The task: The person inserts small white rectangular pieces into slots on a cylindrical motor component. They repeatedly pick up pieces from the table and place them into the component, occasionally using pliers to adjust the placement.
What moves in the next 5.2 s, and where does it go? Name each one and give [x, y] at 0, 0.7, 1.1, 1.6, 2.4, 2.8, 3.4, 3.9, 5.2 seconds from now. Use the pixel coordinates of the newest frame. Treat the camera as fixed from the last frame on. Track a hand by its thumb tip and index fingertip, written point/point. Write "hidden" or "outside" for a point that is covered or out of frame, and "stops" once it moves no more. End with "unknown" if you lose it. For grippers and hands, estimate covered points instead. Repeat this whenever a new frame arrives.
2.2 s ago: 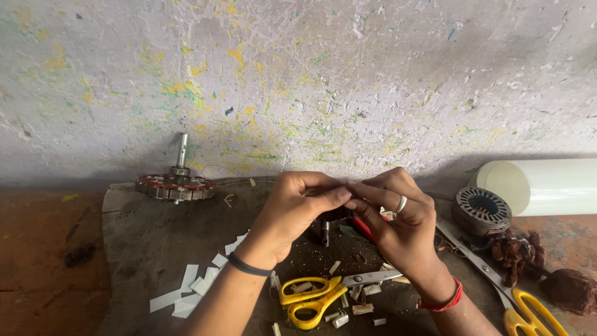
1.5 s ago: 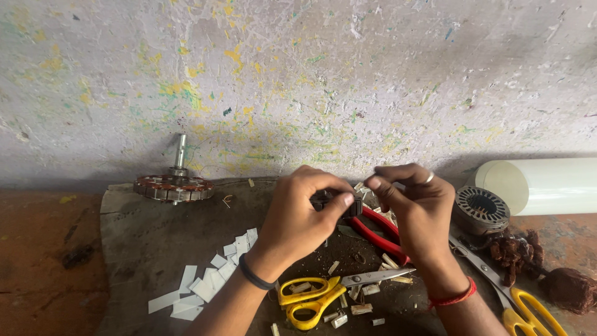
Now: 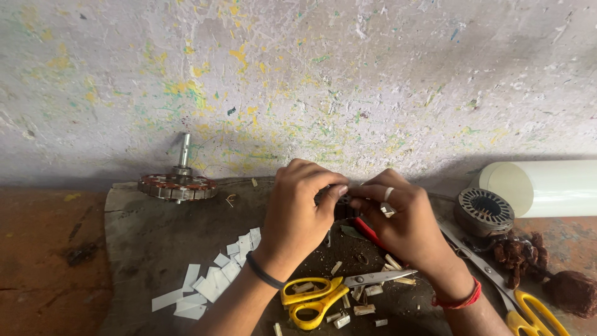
thin wire strand: [349, 189] [359, 185] [353, 185] [361, 185] [353, 179] [351, 179] [367, 185] [399, 194] [439, 163]
left hand: [344, 188]/[342, 183] [349, 191]/[346, 187] [351, 190]/[345, 183] [348, 195]/[347, 184] [339, 189]/[346, 181] [330, 183]/[336, 178] [335, 206]/[340, 196] [336, 209]/[341, 200] [327, 188]/[332, 171]
right hand: [356, 207]/[352, 191] [366, 191]/[370, 183] [359, 200]/[356, 182] [372, 183]/[364, 178] [369, 186]/[361, 174] [373, 185]/[363, 174] [379, 185]/[382, 176] [410, 191]/[406, 190] [451, 166]/[451, 161]

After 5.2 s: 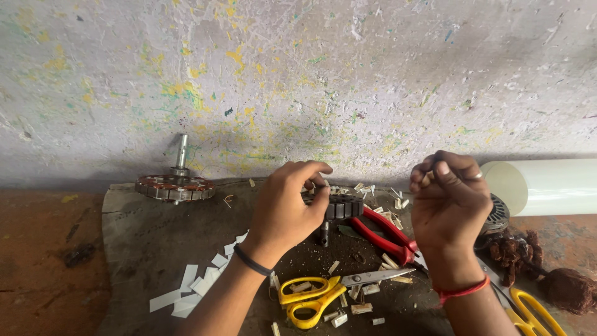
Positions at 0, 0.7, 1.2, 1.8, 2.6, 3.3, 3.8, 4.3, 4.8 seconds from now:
thin wire strand: [433, 162] [412, 176] [358, 180] [352, 185] [350, 183] [357, 188] [349, 184] [342, 188] [352, 187]
left hand: [323, 188]/[327, 171] [331, 210]/[332, 199] [343, 189]/[346, 165] [349, 185]/[347, 182] [342, 182]/[339, 171] [350, 197]/[350, 188] [345, 189]/[347, 184] [340, 192]/[345, 193] [347, 194]/[350, 186]
right hand: [444, 165]/[444, 160] [425, 173]/[421, 175] [372, 185]/[369, 176] [359, 194]/[350, 196] [358, 187]/[363, 184] [371, 190]/[368, 186] [356, 195]/[356, 186] [344, 204]/[344, 183] [355, 195]/[358, 188]

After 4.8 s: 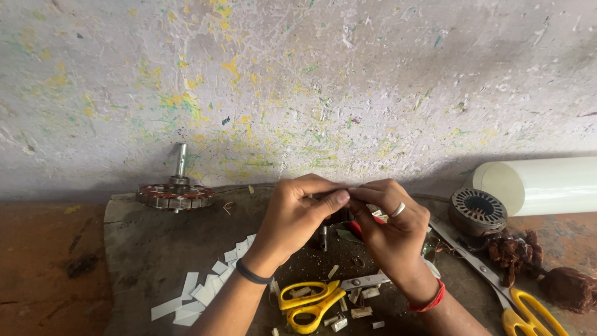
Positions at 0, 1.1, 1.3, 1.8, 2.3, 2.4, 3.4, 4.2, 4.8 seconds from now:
thin wire strand: [348, 191] [336, 194] [344, 196] [325, 218] [302, 196] [304, 198] [348, 191] [347, 189] [336, 205]
left hand: [343, 199]/[346, 190] [330, 187]/[327, 179] [337, 193]/[335, 186] [326, 182]/[326, 175] [277, 157]/[287, 165] [282, 161]/[290, 167] [337, 193]/[332, 187] [338, 194]/[339, 190] [333, 193]/[334, 188]
right hand: [351, 199]/[354, 192] [346, 203]/[345, 197] [348, 201]/[348, 200] [333, 248]/[324, 243] [333, 236]/[319, 222] [335, 241]/[323, 232] [360, 189]/[367, 187] [356, 187]/[348, 191] [346, 222]/[341, 219]

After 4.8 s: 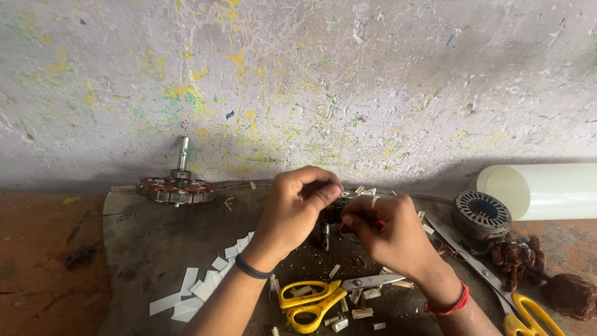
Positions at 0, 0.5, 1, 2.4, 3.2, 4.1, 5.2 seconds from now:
thin wire strand: [341, 203] [348, 196] [350, 207] [344, 205] [347, 202] [375, 190] [320, 170]
left hand: [339, 191]/[341, 186] [342, 197]/[340, 196] [344, 214]/[343, 205] [330, 212]/[332, 204] [341, 205]/[340, 199] [347, 211]/[356, 201] [322, 170]/[318, 176]
right hand: [351, 221]/[346, 218] [360, 200]/[356, 198] [357, 208]/[355, 212] [357, 201]/[354, 204] [355, 210]/[354, 201] [397, 172]/[396, 178] [391, 291]/[383, 273]

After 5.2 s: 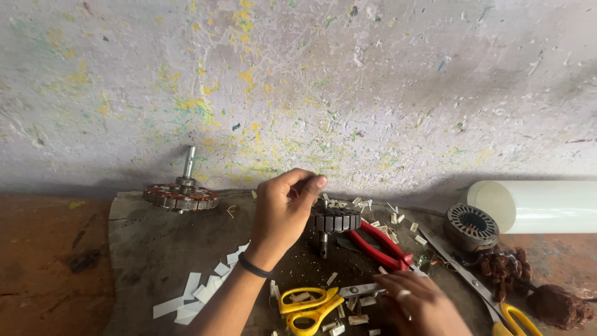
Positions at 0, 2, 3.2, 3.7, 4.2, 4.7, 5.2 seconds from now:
large yellow-handled scissors: [488, 297] [503, 310] [483, 294] stops
thin wire strand: [323, 178] [333, 191] [334, 188] [321, 180] [337, 183] [341, 190] [349, 200]
left hand: [324, 178]/[320, 183] [334, 191]/[334, 187] [334, 187]/[338, 177] [321, 180]/[333, 171] [334, 187]/[335, 182] [337, 185]/[338, 179] [344, 200]/[341, 188]
right hand: [386, 295]/[378, 277] [493, 320]/[511, 293] outside/[480, 322] [492, 329]/[498, 312] [365, 206]/[368, 186] [347, 201]/[349, 197] [358, 200]/[363, 198]

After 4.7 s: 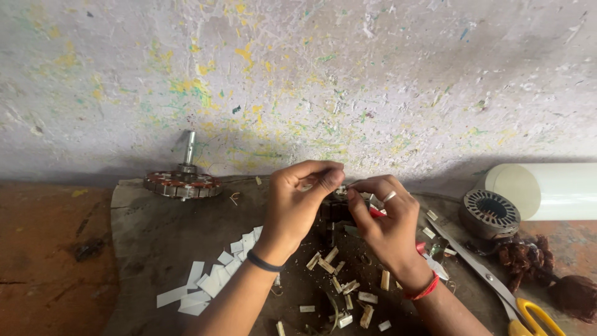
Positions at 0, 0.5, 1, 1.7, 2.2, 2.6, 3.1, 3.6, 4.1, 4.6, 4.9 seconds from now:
thin wire strand: [345, 180] [354, 190] [365, 190] [345, 187] [357, 190] [359, 187] [349, 193] [364, 188] [346, 191] [357, 192] [348, 189]
left hand: [341, 175]/[343, 169] [349, 190]/[346, 179] [358, 199]/[361, 186] [342, 178]/[340, 176] [354, 196]/[350, 186] [355, 188]/[351, 183] [347, 188]/[345, 179] [357, 192]/[357, 186] [346, 184]/[341, 177] [355, 201]/[356, 180] [345, 181]/[348, 173]
right hand: [352, 192]/[354, 188] [364, 190]/[369, 189] [371, 183]/[377, 180] [348, 198]/[351, 191] [364, 192]/[368, 189] [361, 190]/[366, 185] [353, 202]/[356, 197] [367, 187]/[372, 184] [351, 200]/[354, 197] [361, 193]/[367, 188] [352, 197]/[357, 192]

